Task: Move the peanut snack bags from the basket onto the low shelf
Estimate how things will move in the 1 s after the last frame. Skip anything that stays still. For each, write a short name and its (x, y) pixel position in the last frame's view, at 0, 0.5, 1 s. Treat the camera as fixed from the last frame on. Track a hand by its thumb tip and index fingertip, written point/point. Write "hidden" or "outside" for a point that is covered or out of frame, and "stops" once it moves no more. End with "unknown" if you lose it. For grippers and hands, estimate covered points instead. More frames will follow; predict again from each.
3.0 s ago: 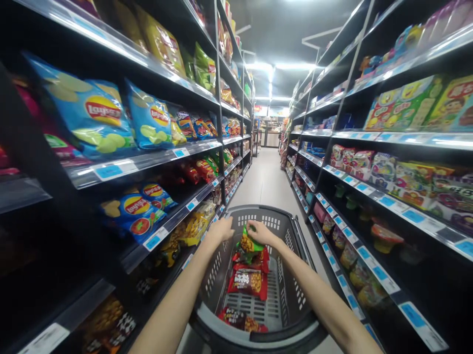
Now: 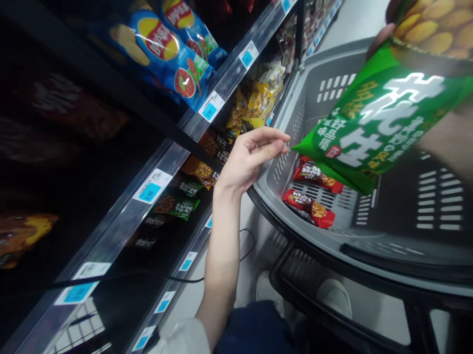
left hand: (289, 143)/(286, 141) (303, 165)/(304, 144) (303, 194)/(306, 170)

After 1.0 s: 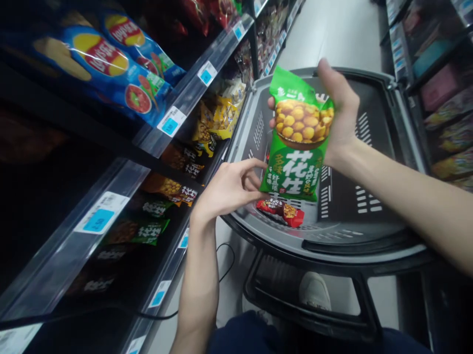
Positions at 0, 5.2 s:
left hand: (267, 197)/(268, 175) (262, 208)/(270, 190)
right hand: (316, 58)/(285, 106) (319, 71)/(273, 115)

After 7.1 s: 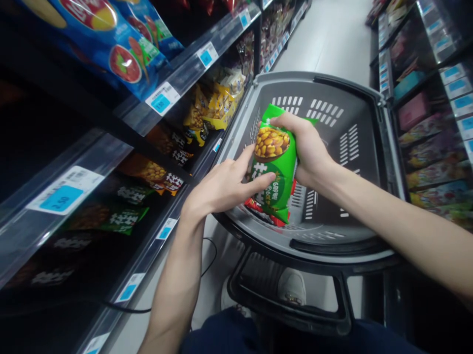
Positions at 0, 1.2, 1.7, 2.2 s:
green peanut snack bag: (274, 162) (280, 156) (283, 152) (280, 157)
left hand: (273, 175)/(263, 154) (269, 172)/(262, 143) (271, 196)/(266, 146) (272, 201)/(264, 144)
right hand: (271, 117)/(275, 127) (277, 104)/(267, 119) (284, 102)/(274, 122) (286, 102)/(278, 118)

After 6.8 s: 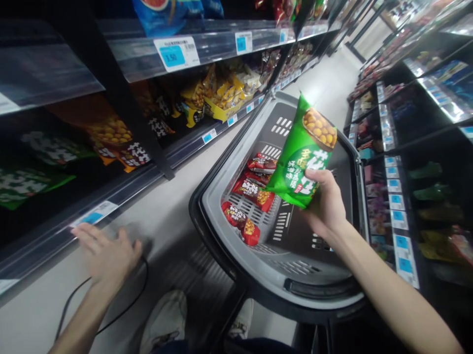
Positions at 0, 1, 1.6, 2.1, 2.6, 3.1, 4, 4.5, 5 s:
green peanut snack bag: (305, 152) (298, 164) (304, 160) (303, 169) (285, 177) (271, 184) (274, 202) hidden hidden
left hand: (135, 237)/(125, 231) (138, 238)/(131, 226) (139, 239)/(134, 224) (138, 236)/(133, 224) (135, 240)/(120, 226) (140, 235)/(127, 220) (143, 233)/(134, 223) (141, 234)/(126, 218) (144, 230)/(113, 216)
right hand: (303, 170)/(294, 160) (271, 200)/(281, 162) (279, 199)/(282, 164) (310, 168)/(290, 169) unknown

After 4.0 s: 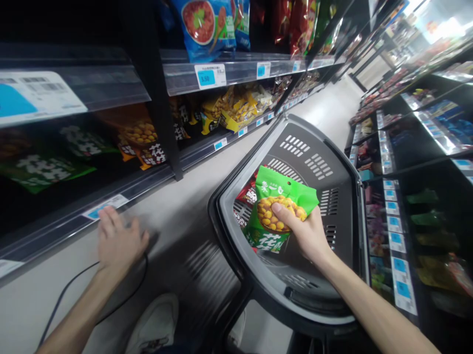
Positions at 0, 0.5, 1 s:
left hand: (142, 233)/(135, 222) (140, 234)/(128, 216) (144, 230)/(116, 213)

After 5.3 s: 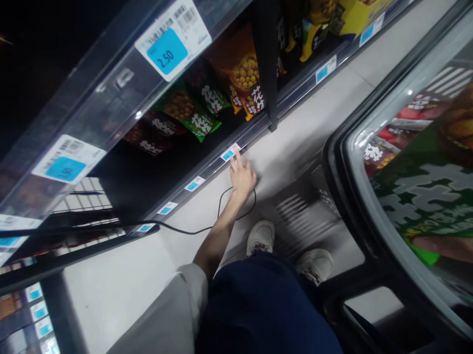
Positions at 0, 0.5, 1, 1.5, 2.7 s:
left hand: (253, 173)/(248, 161) (254, 173)/(249, 163) (256, 172)/(250, 164) (287, 168)/(298, 163) (438, 235)/outside

